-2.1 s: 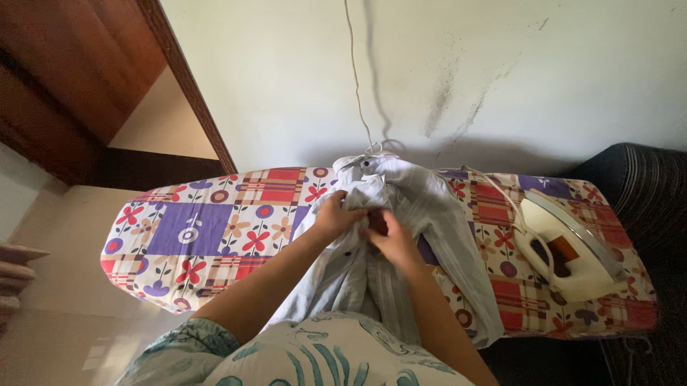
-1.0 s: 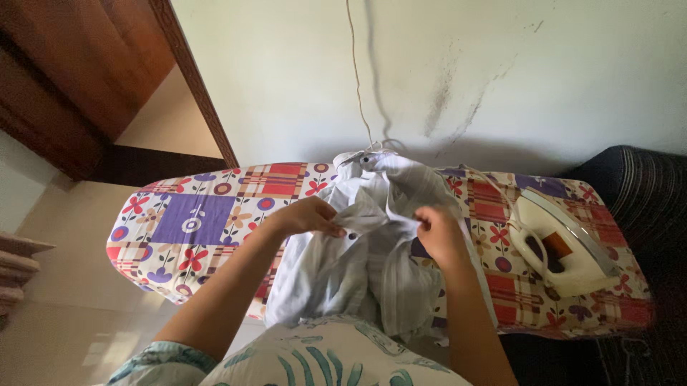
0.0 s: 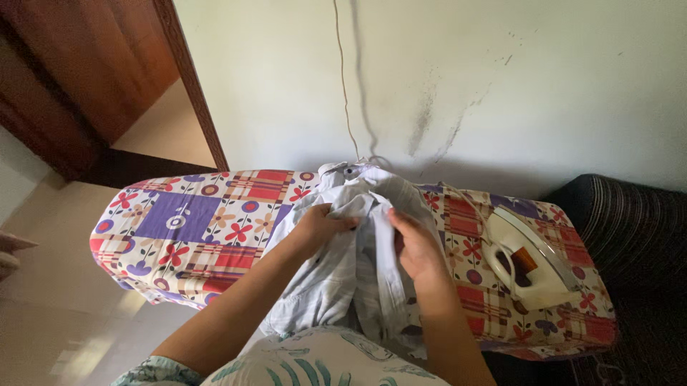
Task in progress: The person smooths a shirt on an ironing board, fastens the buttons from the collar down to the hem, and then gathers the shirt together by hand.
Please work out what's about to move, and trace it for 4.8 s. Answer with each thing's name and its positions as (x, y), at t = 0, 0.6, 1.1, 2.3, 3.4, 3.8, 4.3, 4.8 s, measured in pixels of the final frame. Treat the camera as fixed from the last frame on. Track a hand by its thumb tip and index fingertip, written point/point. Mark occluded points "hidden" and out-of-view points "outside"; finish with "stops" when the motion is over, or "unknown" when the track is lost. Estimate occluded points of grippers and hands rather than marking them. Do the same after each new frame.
pale grey button-up shirt: (354, 252) (355, 249) (347, 250) (351, 253) (362, 257) (370, 259) stops
left hand: (355, 221)/(347, 215) (322, 192)/(322, 188) (331, 219)/(329, 204) (352, 226)/(334, 208) (345, 223)/(332, 207) (363, 226)/(348, 213) (380, 224)/(359, 212) (383, 220)/(366, 210)
right hand: (394, 212)/(384, 212) (413, 179)/(412, 176) (348, 227)/(353, 205) (374, 231)/(369, 225) (392, 261)/(392, 241) (385, 229)/(382, 222) (391, 230)/(387, 225) (403, 229)/(398, 218)

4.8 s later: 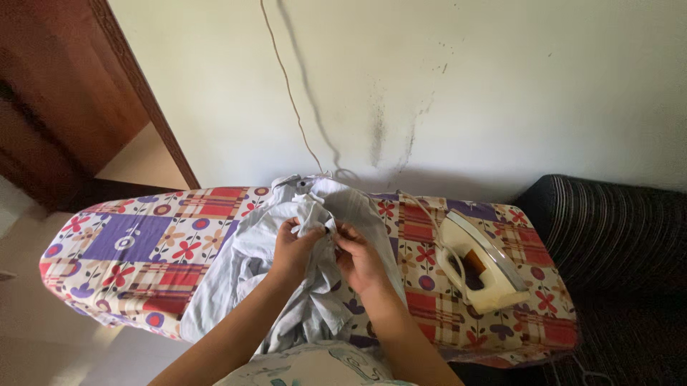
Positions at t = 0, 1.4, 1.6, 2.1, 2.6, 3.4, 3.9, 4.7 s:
pale grey button-up shirt: (306, 266) (304, 259) (303, 260) (304, 262) (306, 265) (304, 253) (306, 240) (308, 240)
left hand: (319, 228)/(306, 219) (311, 227)/(307, 228) (314, 229)/(299, 225) (313, 228)/(305, 221) (313, 225)/(308, 223) (312, 213)/(308, 214) (311, 206)/(310, 210) (314, 212)/(310, 207)
right hand: (338, 235)/(333, 224) (315, 234)/(321, 212) (314, 234)/(320, 212) (317, 233)/(320, 228) (317, 229)/(322, 224) (325, 217)/(320, 212) (320, 213)/(321, 211) (322, 212)/(318, 207)

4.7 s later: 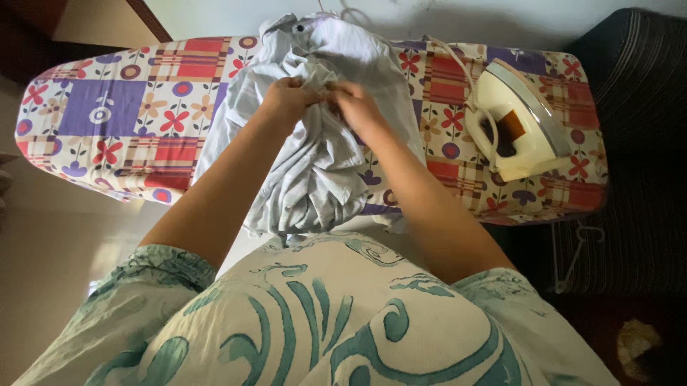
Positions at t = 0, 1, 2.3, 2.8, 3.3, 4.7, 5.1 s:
pale grey button-up shirt: (313, 129) (316, 133) (312, 140) (314, 144) (325, 147) (318, 143) (310, 147)
left hand: (320, 94)/(314, 88) (322, 86)/(316, 81) (313, 98)/(315, 95) (319, 106)/(318, 100) (328, 106)/(317, 104) (326, 103)/(315, 95) (322, 109)/(308, 89)
right hand: (330, 94)/(324, 87) (319, 92)/(327, 90) (314, 101)/(322, 100) (330, 113)/(332, 115) (337, 107)/(334, 106) (339, 106)/(338, 98) (335, 98)/(333, 94)

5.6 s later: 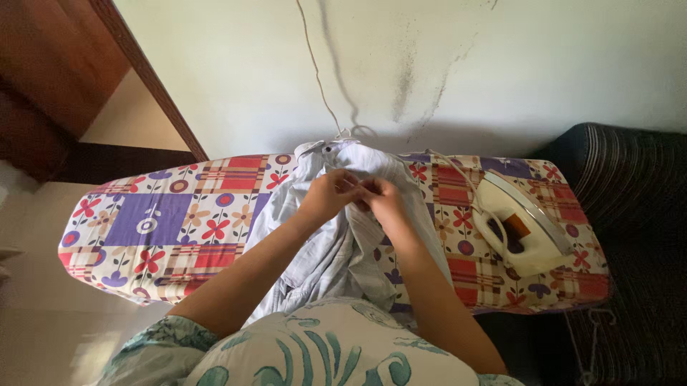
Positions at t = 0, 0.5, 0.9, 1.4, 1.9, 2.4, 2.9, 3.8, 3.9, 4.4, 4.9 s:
left hand: (360, 192)/(352, 182) (346, 184)/(342, 179) (338, 202)/(328, 191) (334, 200)/(326, 186) (356, 217)/(352, 196) (375, 226)/(372, 203) (372, 221)/(367, 205) (359, 212)/(353, 197) (357, 211)/(351, 196) (351, 210)/(352, 197) (352, 215)/(353, 189)
right hand: (358, 188)/(360, 189) (355, 214)/(360, 204) (375, 203)/(374, 199) (410, 191)/(411, 189) (391, 217)/(391, 203) (387, 218)/(386, 207) (377, 223)/(377, 219) (372, 223)/(369, 209) (371, 221)/(369, 206) (363, 216)/(363, 204) (351, 216)/(356, 210)

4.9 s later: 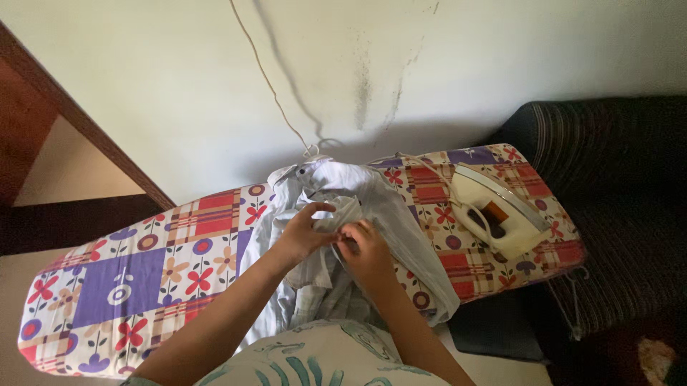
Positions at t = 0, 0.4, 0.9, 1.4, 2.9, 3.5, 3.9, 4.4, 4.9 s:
left hand: (339, 236)/(333, 209) (333, 231)/(328, 214) (329, 222)/(332, 218) (329, 218)/(318, 217) (343, 235)/(326, 226) (338, 236)/(313, 221) (333, 231)/(317, 222) (335, 239)/(321, 224) (343, 243)/(331, 220)
right hand: (340, 239)/(343, 231) (335, 236)/(339, 223) (333, 238)/(336, 228) (333, 232)/(334, 226) (352, 243)/(351, 238) (348, 241)/(345, 236) (344, 233)/(339, 233) (345, 231)/(343, 239) (345, 230)/(344, 247)

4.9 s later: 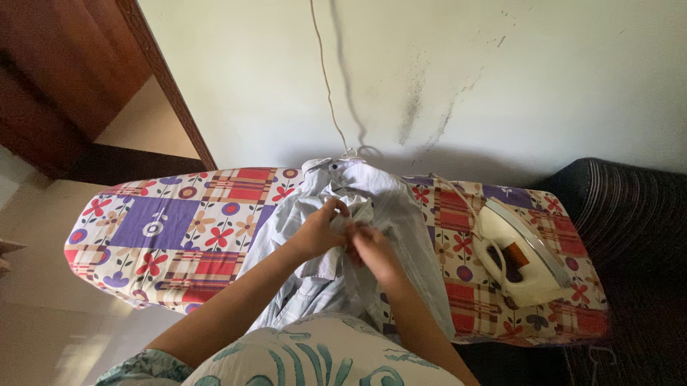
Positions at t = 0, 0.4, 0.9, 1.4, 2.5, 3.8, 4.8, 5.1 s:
pale grey button-up shirt: (343, 244) (339, 249) (348, 250) (362, 247) (356, 233) (338, 218) (333, 224) (330, 230)
left hand: (349, 237)/(344, 212) (339, 243)/(339, 218) (281, 246)/(257, 224) (279, 292)/(258, 267) (291, 195)/(267, 191) (330, 252)/(335, 229) (333, 243)/(325, 228) (340, 227)/(332, 210)
right hand: (356, 227)/(350, 243) (373, 234)/(370, 239) (445, 236)/(478, 218) (462, 227)/(468, 200) (362, 224)/(360, 205) (358, 241)/(364, 245) (368, 258)/(371, 253) (358, 223)/(356, 215)

